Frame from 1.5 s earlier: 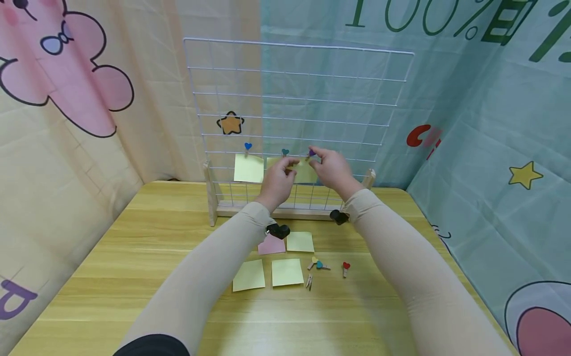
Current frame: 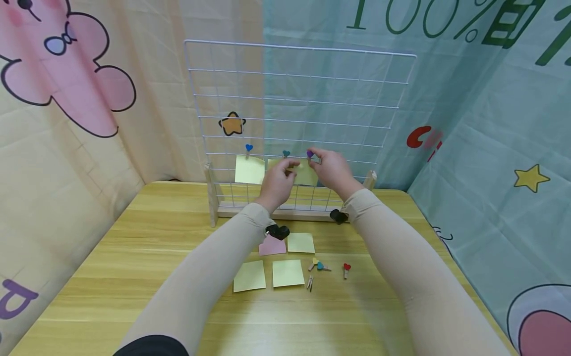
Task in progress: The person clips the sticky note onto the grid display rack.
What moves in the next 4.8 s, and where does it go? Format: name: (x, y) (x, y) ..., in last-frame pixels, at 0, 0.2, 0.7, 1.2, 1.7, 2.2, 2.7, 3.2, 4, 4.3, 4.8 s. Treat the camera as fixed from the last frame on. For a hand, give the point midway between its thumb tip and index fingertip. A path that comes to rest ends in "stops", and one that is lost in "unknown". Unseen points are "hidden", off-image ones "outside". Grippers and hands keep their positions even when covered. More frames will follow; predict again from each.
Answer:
left hand: (297, 167) (296, 167) (297, 169) (292, 182) (277, 205) (265, 215) (256, 229) (250, 238) (243, 257) (242, 264) (240, 272)
right hand: (305, 156) (304, 157) (307, 155) (315, 169) (329, 191) (334, 211) (337, 225) (340, 235) (340, 252) (340, 257) (340, 264)

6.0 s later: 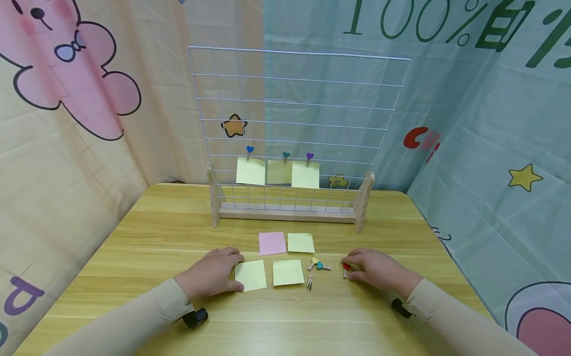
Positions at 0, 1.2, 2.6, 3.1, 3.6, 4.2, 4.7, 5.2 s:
yellow sticky note: (251, 276) (250, 276) (250, 273) (252, 262) (268, 253) (286, 237) (306, 216) (321, 191)
red heart clip: (346, 269) (348, 273) (349, 267) (350, 264) (351, 260) (352, 250) (355, 232) (356, 204)
left hand: (240, 277) (240, 278) (244, 265) (247, 253) (254, 247) (275, 231) (295, 212) (311, 188)
right hand: (343, 272) (345, 275) (348, 271) (348, 269) (349, 266) (349, 253) (354, 231) (357, 204)

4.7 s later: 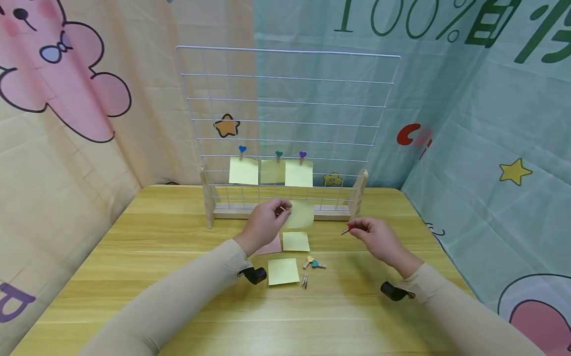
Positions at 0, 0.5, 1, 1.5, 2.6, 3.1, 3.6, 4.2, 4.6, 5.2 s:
yellow sticky note: (300, 215) (315, 190) (321, 179) (321, 174) stops
red heart clip: (349, 229) (350, 202) (346, 184) (341, 170) (337, 158) stops
left hand: (289, 211) (304, 187) (310, 175) (312, 169) stops
right hand: (349, 229) (351, 201) (347, 184) (341, 168) (338, 156) (337, 156) (338, 155) (335, 156) stops

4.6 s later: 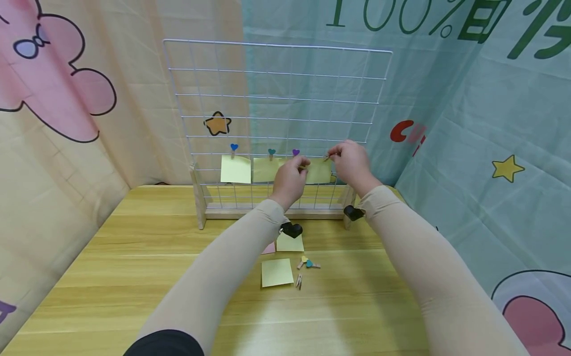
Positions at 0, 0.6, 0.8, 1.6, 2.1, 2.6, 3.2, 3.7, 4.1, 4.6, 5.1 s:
left hand: (307, 166) (307, 166) (307, 167) (307, 167) (307, 167) (307, 169) (306, 172) (303, 172) (302, 174) (295, 182) (283, 193)
right hand: (329, 154) (326, 152) (326, 152) (325, 154) (325, 154) (326, 154) (326, 155) (329, 156) (331, 160) (330, 168) (325, 185)

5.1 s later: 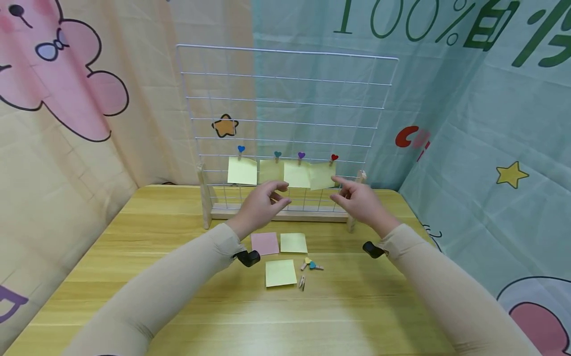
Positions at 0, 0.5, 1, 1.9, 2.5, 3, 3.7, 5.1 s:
left hand: (288, 194) (279, 206) (272, 216) (266, 230) (260, 235) (255, 240) stops
right hand: (329, 187) (325, 203) (322, 217) (319, 232) (316, 240) (313, 258) (312, 267) (316, 269)

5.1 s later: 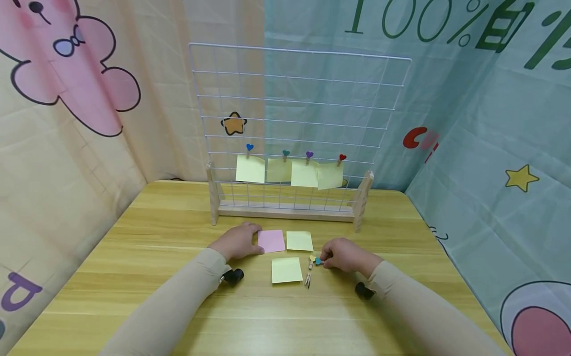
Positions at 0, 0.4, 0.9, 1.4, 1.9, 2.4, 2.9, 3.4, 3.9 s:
pink sticky note: (271, 241) (271, 241) (272, 242) (272, 242) (273, 238) (284, 220) (295, 217) (313, 207) (328, 194)
light blue heart clip: (319, 262) (324, 261) (328, 256) (329, 254) (334, 250) (341, 235) (346, 223) (355, 209) (361, 195)
left hand: (260, 241) (262, 243) (263, 240) (263, 235) (264, 229) (270, 218) (283, 208) (302, 198) (319, 189)
right hand: (322, 267) (326, 264) (327, 258) (326, 259) (329, 254) (335, 238) (345, 225) (355, 209) (361, 194)

